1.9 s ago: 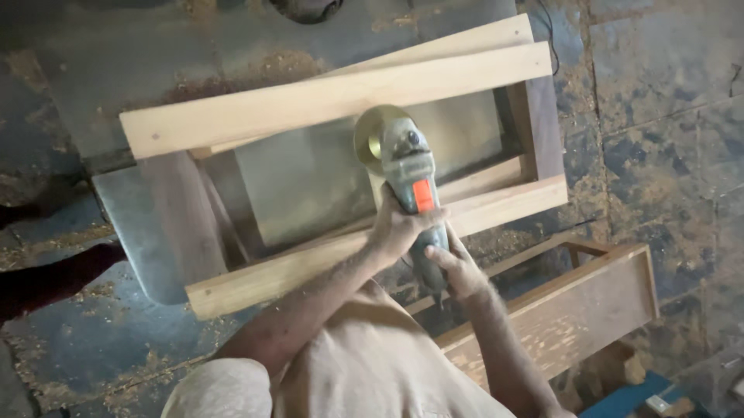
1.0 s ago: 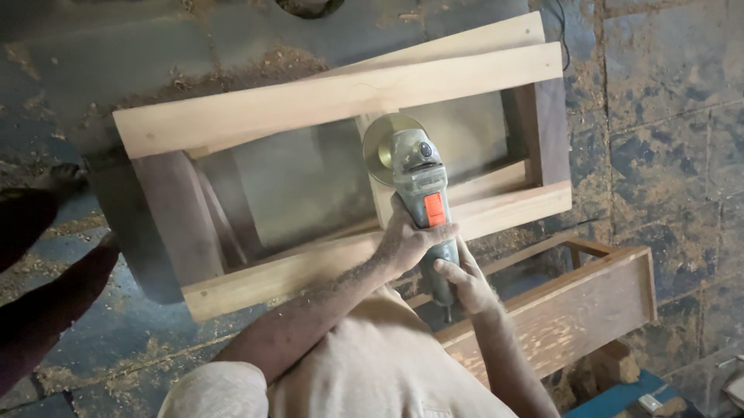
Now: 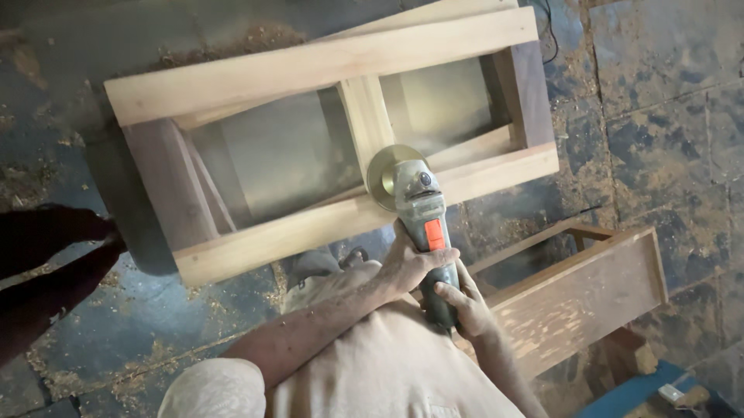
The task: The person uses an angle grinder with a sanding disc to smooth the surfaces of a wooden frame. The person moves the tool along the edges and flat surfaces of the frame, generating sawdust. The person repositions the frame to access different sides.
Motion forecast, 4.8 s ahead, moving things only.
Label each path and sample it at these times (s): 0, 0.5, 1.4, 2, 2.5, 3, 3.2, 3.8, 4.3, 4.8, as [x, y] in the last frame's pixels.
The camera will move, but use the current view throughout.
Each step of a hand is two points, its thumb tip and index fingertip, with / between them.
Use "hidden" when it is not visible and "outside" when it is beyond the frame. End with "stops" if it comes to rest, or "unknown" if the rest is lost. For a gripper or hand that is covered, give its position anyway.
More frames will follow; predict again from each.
grey angle grinder with orange switch: [423, 223] [439, 249] [528, 303] [532, 310] [530, 300] [478, 263] [454, 252] [309, 258] [260, 141] [263, 168]
light wooden frame with crossbar and dark ends: [369, 131] [369, 131] [414, 110] [410, 114] [410, 106] [408, 121] stops
left hand: [453, 253]/[419, 218] [468, 283]/[437, 239] [356, 167]/[351, 116] [353, 153]/[342, 97] [357, 185]/[345, 127] [393, 245]/[378, 213] [328, 234]/[307, 208] [350, 274]/[317, 253] [276, 142]/[259, 127] [282, 177]/[252, 161]
right hand: [439, 287]/[439, 253] [448, 309]/[447, 276] [511, 347]/[513, 318] [516, 350]/[517, 322] [515, 339]/[516, 311] [476, 317]/[471, 274] [461, 313]/[450, 267] [350, 314]/[334, 260] [295, 194]/[291, 156] [305, 227]/[300, 184]

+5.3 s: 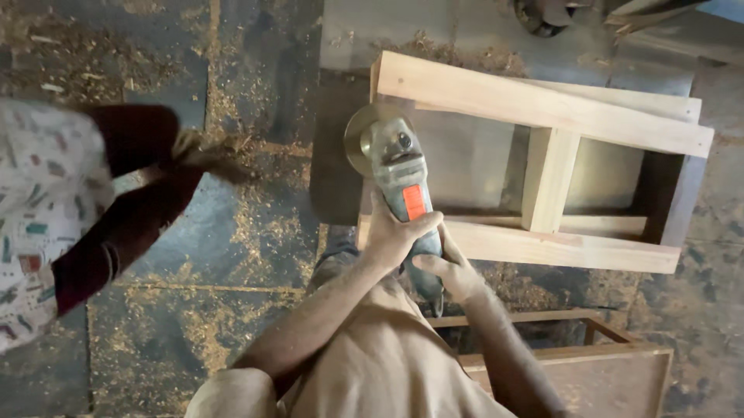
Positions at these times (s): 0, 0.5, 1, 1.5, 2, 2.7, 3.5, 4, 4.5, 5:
grey angle grinder with orange switch: [402, 192] [399, 231] [421, 283] [418, 189] [416, 148] [401, 195] [405, 231] [409, 277] [420, 158] [414, 182]
left hand: [435, 216]/[400, 184] [430, 258]/[404, 226] [442, 321]/[424, 277] [443, 217]/[418, 179] [440, 172]/[413, 137] [424, 220]/[403, 179] [425, 259]/[413, 215] [425, 310]/[412, 256] [443, 185]/[422, 153] [435, 207]/[415, 171]
right hand: [419, 261]/[419, 216] [412, 299]/[414, 255] [412, 346]/[416, 309] [410, 254]/[420, 223] [407, 210]/[413, 187] [394, 264]/[400, 234] [392, 298]/[401, 269] [390, 342]/[402, 312] [405, 225]/[420, 201] [402, 246]/[412, 217]

